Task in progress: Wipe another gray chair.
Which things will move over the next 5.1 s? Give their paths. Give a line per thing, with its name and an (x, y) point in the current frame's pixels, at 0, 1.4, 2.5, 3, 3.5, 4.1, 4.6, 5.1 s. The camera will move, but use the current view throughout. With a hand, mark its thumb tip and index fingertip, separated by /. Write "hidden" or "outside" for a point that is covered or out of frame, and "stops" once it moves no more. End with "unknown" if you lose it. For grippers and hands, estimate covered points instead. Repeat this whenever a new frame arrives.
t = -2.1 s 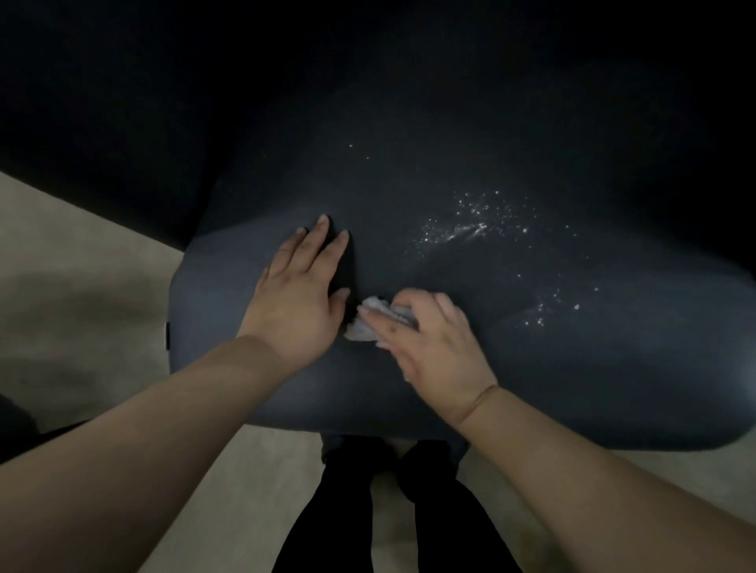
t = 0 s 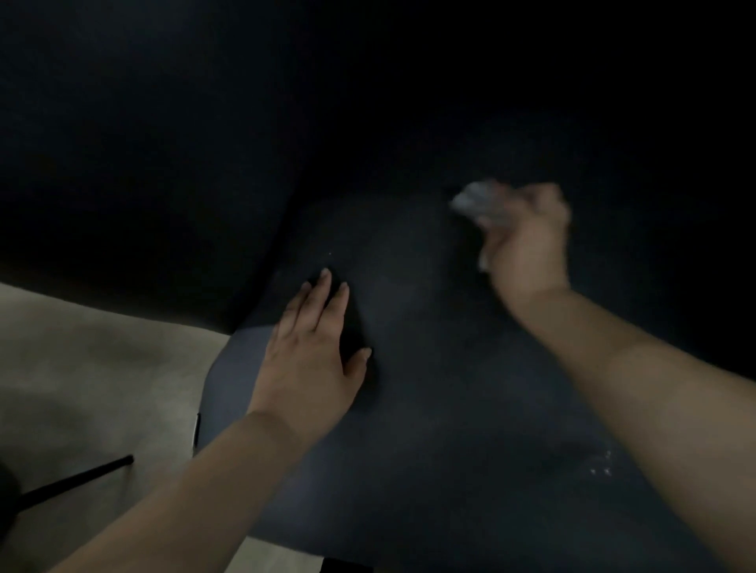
small gray cloth: (478, 202) (654, 368) (610, 418) (686, 437) (565, 434) (579, 446) (660, 498) outside
left hand: (369, 342)/(342, 273) (565, 391)/(574, 317) (520, 406)/(539, 346) (495, 409)/(511, 349) (496, 411)/(514, 348) (490, 407)/(508, 348) (588, 429)/(608, 367) (611, 402)/(639, 346)
right hand: (472, 227)/(454, 217) (662, 399)/(662, 356) (587, 435)/(629, 404) (663, 444)/(669, 427) (552, 451)/(559, 427) (557, 457)/(559, 421) (651, 510)/(661, 476) outside

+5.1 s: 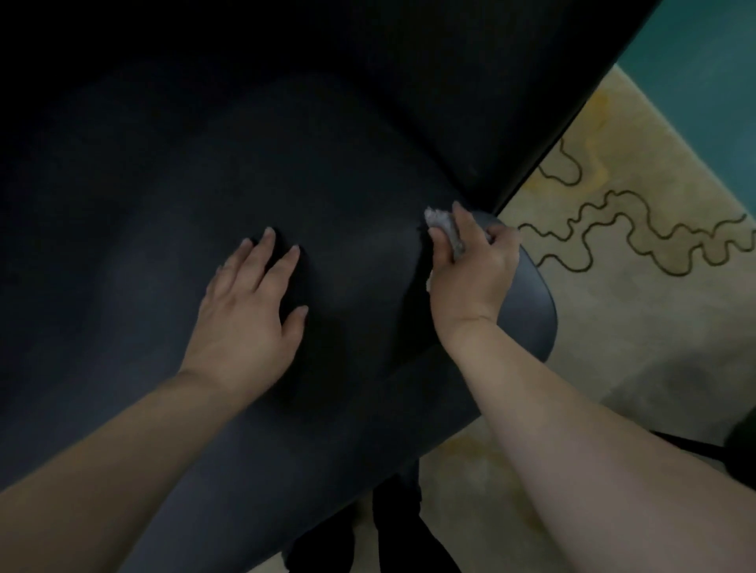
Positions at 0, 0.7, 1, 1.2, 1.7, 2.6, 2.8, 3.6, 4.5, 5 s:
small gray cloth: (446, 230) (382, 137) (348, 99) (317, 80) (225, 50) outside outside outside outside outside
left hand: (300, 309)/(290, 247) (225, 262)/(221, 221) (205, 262)/(205, 221) (184, 265)/(183, 225) (150, 265)/(134, 219) (54, 309)/(32, 265) (35, 338)/(13, 290) (41, 452)/(2, 409) (2, 505)/outside outside
right hand: (439, 229)/(461, 200) (377, 131)/(391, 114) (344, 96)/(353, 79) (312, 75)/(322, 61) (216, 50)/(221, 32) outside outside outside outside outside

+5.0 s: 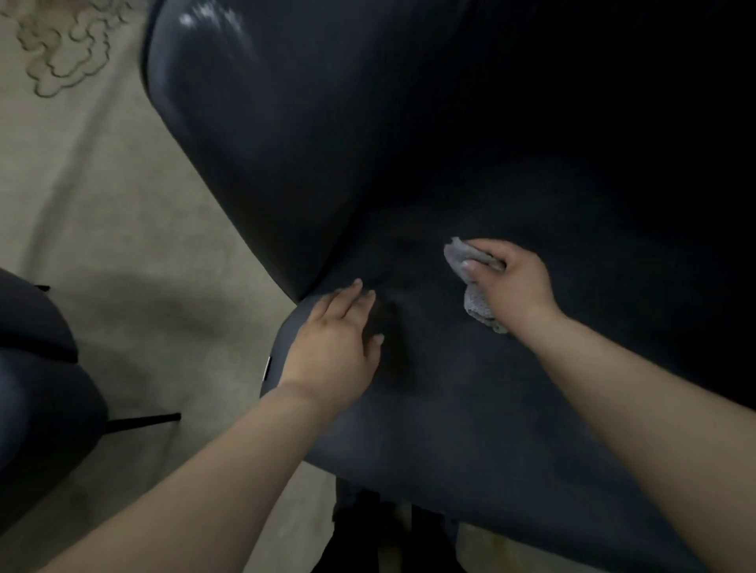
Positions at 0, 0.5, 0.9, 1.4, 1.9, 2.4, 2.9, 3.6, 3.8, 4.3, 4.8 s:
small gray cloth: (472, 275) (666, 278) (567, 155) outside outside outside outside outside (394, 15) outside outside
left hand: (379, 331)/(368, 283) (387, 250)/(368, 162) (179, 160)/(206, 54) outside outside outside outside outside outside outside outside
right hand: (465, 261)/(457, 242) (681, 203)/(676, 185) (630, 28)/(628, 25) outside outside outside outside outside outside/(442, 6) outside outside

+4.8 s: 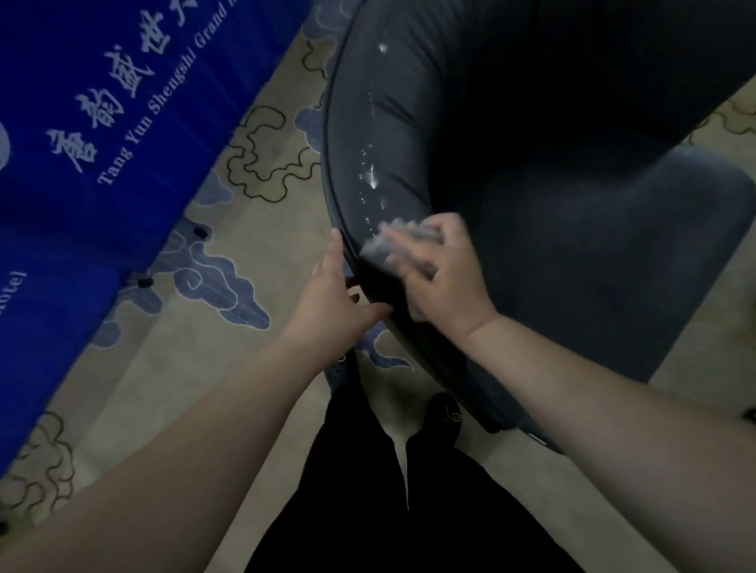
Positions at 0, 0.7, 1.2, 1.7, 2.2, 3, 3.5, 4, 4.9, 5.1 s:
small gray cloth: (399, 246) (378, 170) (366, 154) (353, 171) (361, 190) (383, 113) (401, 45) (440, 5) outside outside
left hand: (402, 306)/(350, 225) (353, 223)/(344, 153) (346, 211)/(327, 117) (335, 213)/(326, 115) (339, 219)/(328, 120) (353, 176)/(320, 99) (357, 106)/(345, 33) (377, 38)/outside outside outside
right hand: (392, 253)/(388, 219) (365, 175)/(376, 149) (346, 162)/(355, 136) (334, 184)/(338, 157) (337, 199)/(340, 191) (372, 118)/(391, 92) (385, 42)/(403, 20) outside outside outside

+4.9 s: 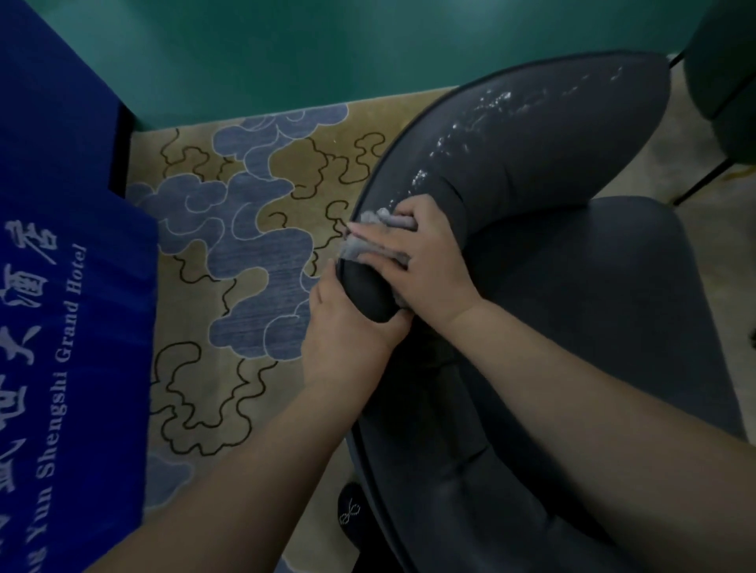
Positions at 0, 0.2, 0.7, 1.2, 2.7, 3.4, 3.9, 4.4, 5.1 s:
small gray cloth: (377, 236) (438, 182) (407, 219) (470, 275) (475, 143) (482, 120) (521, 106) (483, 88) (499, 105)
left hand: (413, 307)/(334, 252) (416, 289)/(341, 232) (416, 276)/(368, 202) (385, 268)/(390, 190) (450, 187)/(409, 138) (450, 187)/(405, 132) stops
right hand: (368, 254)/(378, 225) (423, 187)/(449, 168) (395, 232)/(397, 196) (454, 265)/(465, 246) (463, 145)/(480, 115) (467, 124)/(479, 102) (503, 99)/(527, 89) (456, 98)/(475, 78) (479, 103)/(497, 91)

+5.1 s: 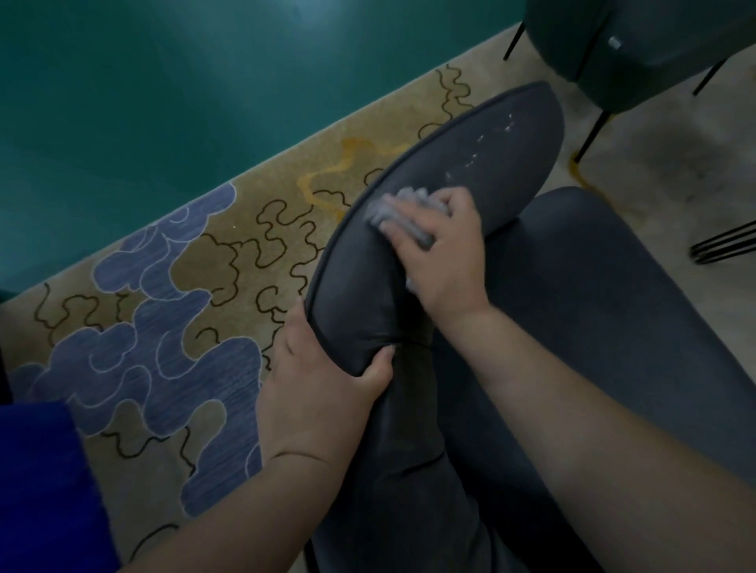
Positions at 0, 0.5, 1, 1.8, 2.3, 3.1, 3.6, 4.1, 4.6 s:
small gray cloth: (406, 215) (417, 229) (423, 227) (509, 161) (483, 158) (410, 201) (533, 178) (522, 116) (545, 98)
left hand: (396, 346)/(304, 291) (395, 344)/(304, 291) (396, 350)/(315, 285) (446, 223)/(405, 143) (447, 221)/(405, 142) (411, 262)/(372, 218) (467, 208)/(421, 140) (474, 194)/(426, 126) (475, 193)/(428, 124)
right hand: (383, 223)/(395, 197) (395, 233)/(400, 202) (403, 231)/(407, 202) (495, 154)/(512, 138) (470, 158)/(481, 130) (393, 210)/(390, 183) (534, 158)/(542, 143) (504, 112)/(515, 94) (544, 83)/(552, 78)

